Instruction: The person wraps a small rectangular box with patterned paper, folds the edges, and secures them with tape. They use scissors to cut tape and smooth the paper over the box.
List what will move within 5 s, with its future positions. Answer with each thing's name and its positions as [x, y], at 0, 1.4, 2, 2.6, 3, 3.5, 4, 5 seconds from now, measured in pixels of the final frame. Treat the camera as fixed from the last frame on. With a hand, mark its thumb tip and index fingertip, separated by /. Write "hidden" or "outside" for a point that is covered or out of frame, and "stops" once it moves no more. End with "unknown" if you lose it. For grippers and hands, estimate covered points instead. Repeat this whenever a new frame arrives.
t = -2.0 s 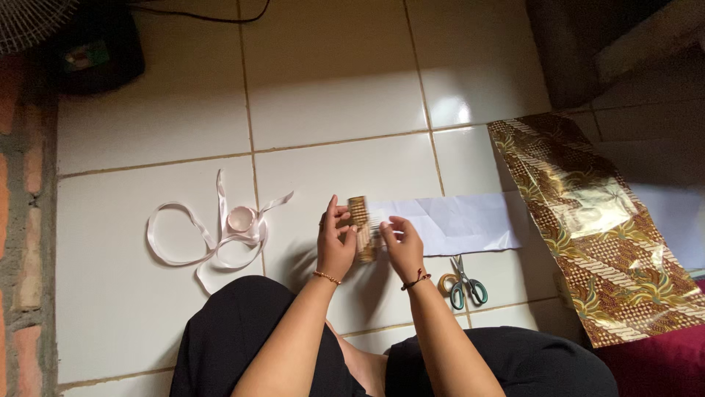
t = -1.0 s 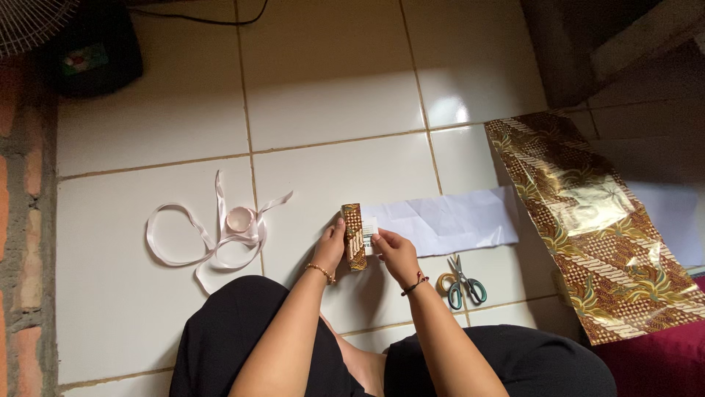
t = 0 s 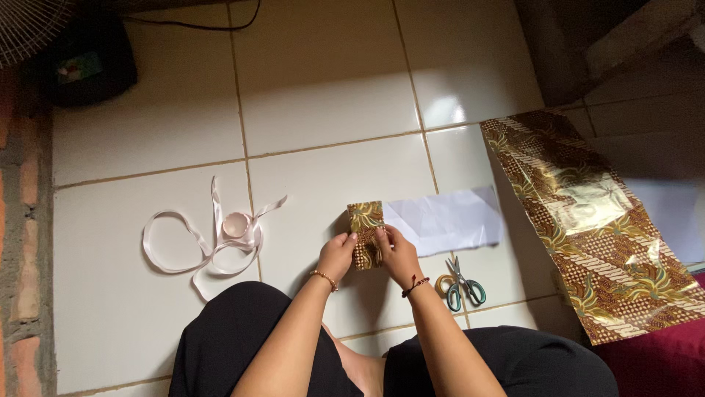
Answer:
small box in gold-brown patterned paper: [366, 233] [377, 233] [381, 232] [381, 232] [381, 233] [376, 237] [370, 234] [376, 232]
left hand: [355, 234]/[359, 243] [370, 231]/[377, 240] [374, 233]/[376, 242] [367, 232]/[371, 236] [375, 233]/[375, 230] [378, 237]/[372, 238] [374, 236]/[361, 240] [376, 234]/[354, 219]
right hand: [378, 231]/[382, 227] [398, 229]/[400, 234] [405, 222]/[391, 237] [398, 226]/[391, 230] [402, 226]/[392, 237] [397, 231]/[403, 246] [392, 234]/[390, 248] [397, 232]/[398, 232]

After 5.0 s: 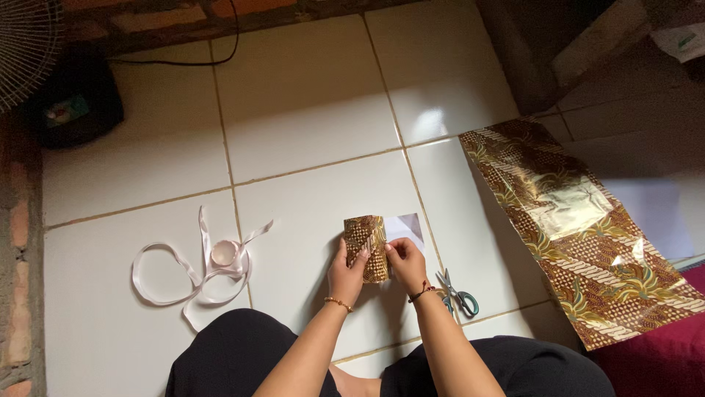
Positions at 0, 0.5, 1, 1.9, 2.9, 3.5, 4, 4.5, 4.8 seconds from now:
left hand: [365, 250]/[343, 236] [369, 251]/[352, 240] [374, 255]/[360, 245] [374, 253]/[360, 245] [372, 252]/[362, 248] [383, 251]/[351, 241] [386, 255]/[359, 241] [382, 261]/[366, 240] [386, 258]/[351, 231]
right hand: [387, 246]/[388, 246] [378, 250]/[380, 262] [384, 248]/[386, 253] [385, 249]/[386, 247] [378, 268]/[374, 255] [379, 289]/[372, 270] [403, 270]/[392, 248] [397, 277]/[388, 250] [401, 282]/[389, 251]

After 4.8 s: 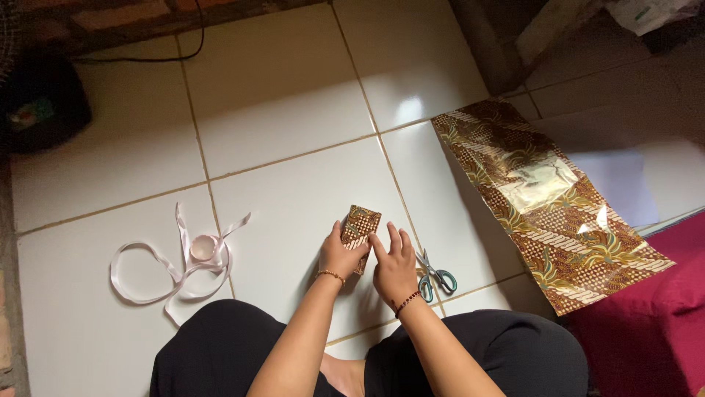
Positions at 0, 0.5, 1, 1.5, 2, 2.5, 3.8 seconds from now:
small box in gold-brown patterned paper: [358, 235] [361, 220] stops
teal-handled scissors: [433, 277] [414, 256] [410, 249] [420, 232] [419, 236] [402, 246] [399, 236]
small yellow tape roll: [420, 276] [404, 250] [406, 238] [408, 227] [409, 230] [386, 237] [384, 236]
left hand: [370, 243]/[335, 220] [402, 252]/[401, 240] [401, 243]/[395, 242] [411, 229]/[408, 220] [408, 228]/[412, 219] [390, 251]/[386, 233] [377, 244]/[378, 236]
right hand: [386, 265]/[372, 236] [418, 243]/[417, 226] [408, 244]/[415, 244] [422, 221]/[423, 218] [421, 227]/[420, 219] [404, 234]/[391, 230] [385, 244]/[384, 228]

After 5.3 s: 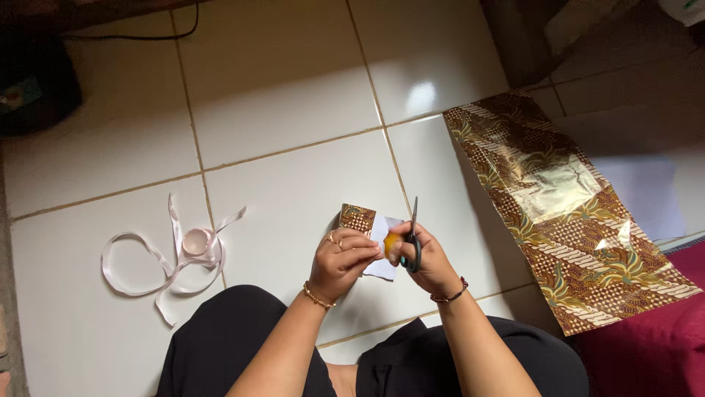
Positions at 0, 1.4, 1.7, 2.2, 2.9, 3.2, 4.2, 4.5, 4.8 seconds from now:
left hand: [380, 257]/[375, 250] [384, 258]/[386, 234] [385, 255]/[387, 238] [385, 251]/[382, 230] [384, 249]/[387, 241] [384, 248]/[386, 241] stops

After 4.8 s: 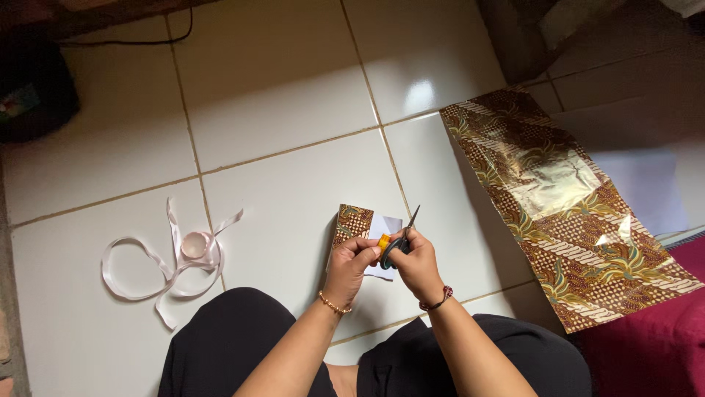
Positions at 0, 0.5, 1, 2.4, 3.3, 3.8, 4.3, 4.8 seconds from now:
teal-handled scissors: [399, 241] [400, 241] [399, 243] [385, 256] [384, 264] [382, 265] [383, 267] [437, 259]
small yellow tape roll: [383, 243] [386, 242] [381, 248] [367, 266] [353, 257] [355, 261] [356, 265] hidden
left hand: [376, 250]/[379, 246] [377, 245]/[382, 246] [372, 251]/[373, 243] [360, 237]/[363, 242] [353, 236]/[351, 240] [356, 238]/[353, 239] [359, 239]/[357, 241] [391, 239]/[393, 242]
right hand: [388, 247]/[391, 241] [389, 245]/[394, 240] [388, 247]/[390, 244] [378, 265]/[379, 258] [393, 279]/[389, 251] [389, 279]/[384, 254] [386, 277]/[386, 257] [435, 277]/[446, 253]

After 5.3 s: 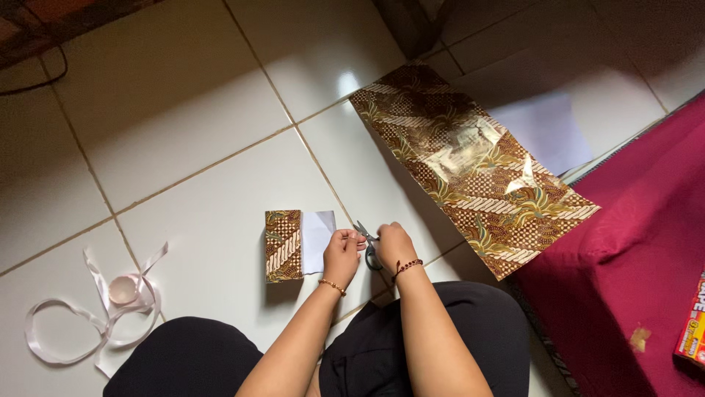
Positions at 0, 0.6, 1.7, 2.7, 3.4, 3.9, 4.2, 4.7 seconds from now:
small box in gold-brown patterned paper: [284, 245] [284, 245] [284, 245] [284, 245] [306, 246] [303, 250] stops
small yellow tape roll: hidden [323, 346] [320, 328] hidden [380, 241] stops
left hand: [354, 235]/[356, 236] [318, 269]/[320, 272] [323, 286]/[323, 291] [367, 226]/[370, 226] [305, 258]/[307, 255] [309, 263]/[312, 254] [310, 264]/[313, 252] [310, 266]/[312, 262]
right hand: [380, 241]/[380, 234] [334, 300]/[337, 294] [324, 320]/[328, 299] [389, 216]/[393, 210] [346, 246]/[355, 248] [328, 244]/[334, 245] [323, 248]/[324, 241] [328, 245]/[330, 238]

